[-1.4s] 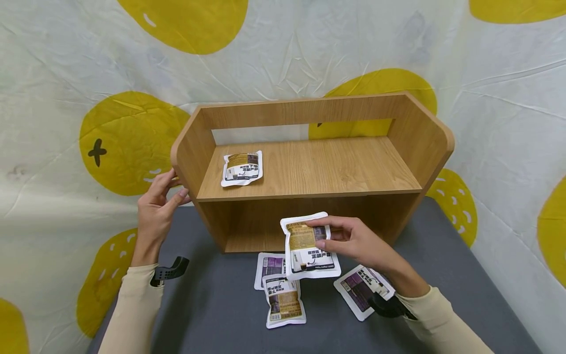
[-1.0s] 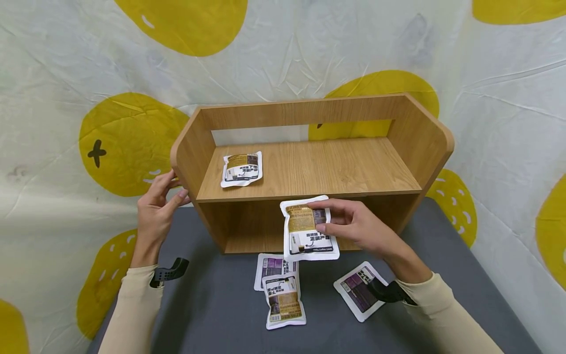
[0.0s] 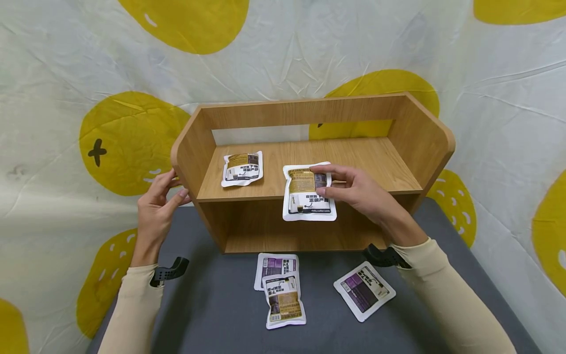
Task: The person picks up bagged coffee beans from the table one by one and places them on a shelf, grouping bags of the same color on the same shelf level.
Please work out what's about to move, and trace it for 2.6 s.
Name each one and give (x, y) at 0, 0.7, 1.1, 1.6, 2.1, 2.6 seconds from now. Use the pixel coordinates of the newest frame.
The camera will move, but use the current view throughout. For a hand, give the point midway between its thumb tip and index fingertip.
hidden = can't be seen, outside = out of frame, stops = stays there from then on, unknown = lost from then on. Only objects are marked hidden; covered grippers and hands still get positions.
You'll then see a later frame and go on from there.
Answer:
yellow and white coffee bag: (309, 193) (306, 174) (303, 168) (300, 166) (298, 163) (296, 164)
right hand: (321, 181) (319, 162) (317, 157) (313, 154) (311, 152) (308, 152)

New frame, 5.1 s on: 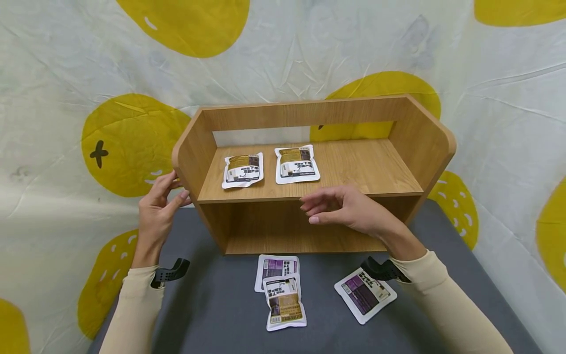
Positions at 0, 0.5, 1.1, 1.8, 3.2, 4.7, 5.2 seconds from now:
right hand: (312, 214) (303, 235) (295, 254) (290, 275) (291, 291) (292, 285) (295, 284)

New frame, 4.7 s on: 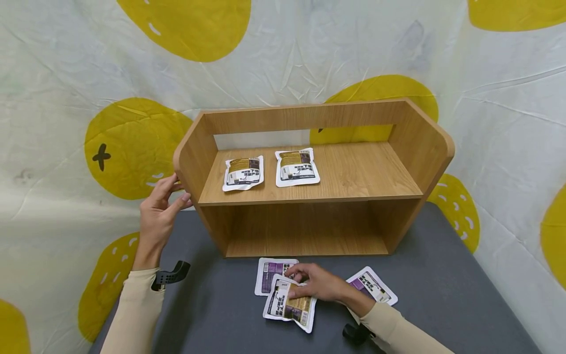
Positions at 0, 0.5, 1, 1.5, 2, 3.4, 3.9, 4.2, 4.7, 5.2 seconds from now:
yellow and white coffee bag: (290, 303) (288, 298) (293, 300) (290, 298) (293, 301) (292, 279) (293, 268) (295, 264) (300, 248) (305, 234)
right hand: (292, 287) (295, 286) (296, 282) (297, 282) (295, 284) (295, 267) (298, 256) (299, 251) (306, 236) (313, 221)

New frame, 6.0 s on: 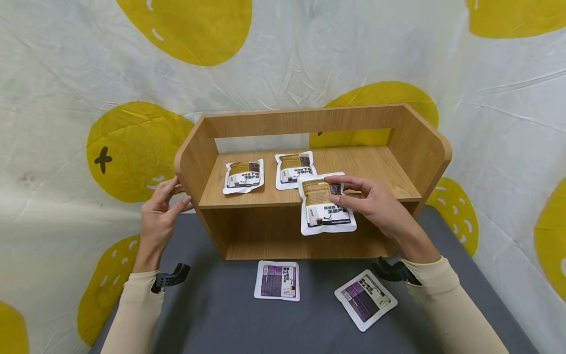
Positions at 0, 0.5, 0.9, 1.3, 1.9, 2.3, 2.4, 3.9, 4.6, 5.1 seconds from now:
yellow and white coffee bag: (325, 205) (335, 189) (341, 177) (346, 167) stops
right hand: (335, 190) (346, 174) (354, 163) (359, 155) (361, 153) (363, 155) (363, 155) (349, 178) (319, 225) (305, 248)

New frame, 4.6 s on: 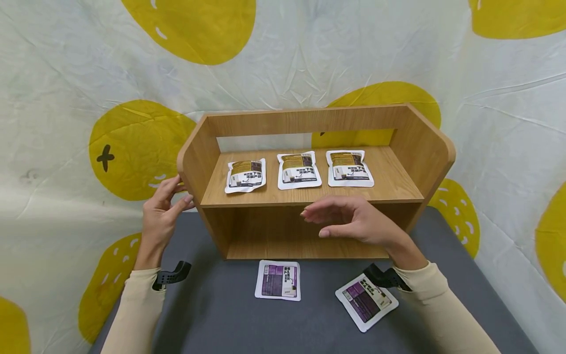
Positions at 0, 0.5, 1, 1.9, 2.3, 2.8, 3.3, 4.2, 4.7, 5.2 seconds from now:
purple and white coffee bag: (279, 280) (279, 280) (279, 280) (279, 280) (279, 280) (276, 284) (274, 288) (276, 293) (274, 283) (269, 269)
right hand: (321, 225) (306, 248) (299, 256) (296, 264) (297, 270) (295, 273) (286, 281) (282, 290) (280, 282) (279, 272)

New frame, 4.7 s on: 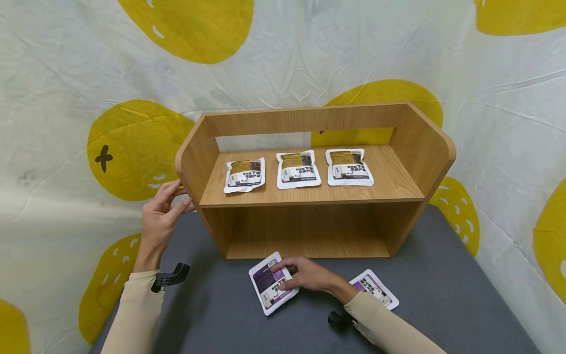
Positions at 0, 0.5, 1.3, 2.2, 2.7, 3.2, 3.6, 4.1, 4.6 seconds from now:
purple and white coffee bag: (273, 283) (269, 269) (262, 255) (260, 251) (259, 250) (256, 242) (255, 237) stops
right hand: (280, 282) (279, 271) (276, 263) (275, 261) (272, 267) (271, 261) (271, 255) (277, 254) (298, 257)

